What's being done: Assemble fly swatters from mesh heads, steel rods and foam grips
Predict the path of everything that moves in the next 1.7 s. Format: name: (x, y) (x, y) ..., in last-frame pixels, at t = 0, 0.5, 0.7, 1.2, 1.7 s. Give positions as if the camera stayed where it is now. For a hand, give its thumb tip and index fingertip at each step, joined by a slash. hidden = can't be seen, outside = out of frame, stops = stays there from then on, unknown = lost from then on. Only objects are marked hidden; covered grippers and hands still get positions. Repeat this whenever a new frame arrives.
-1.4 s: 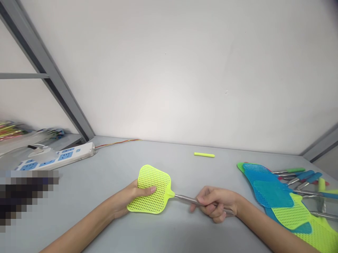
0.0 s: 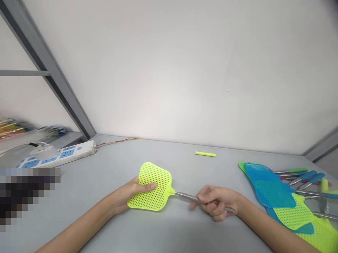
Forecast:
left hand: (157, 186)/(164, 179) (157, 184)/(162, 179) (157, 184)/(163, 178) (156, 183)/(162, 178) (153, 171)/(160, 176)

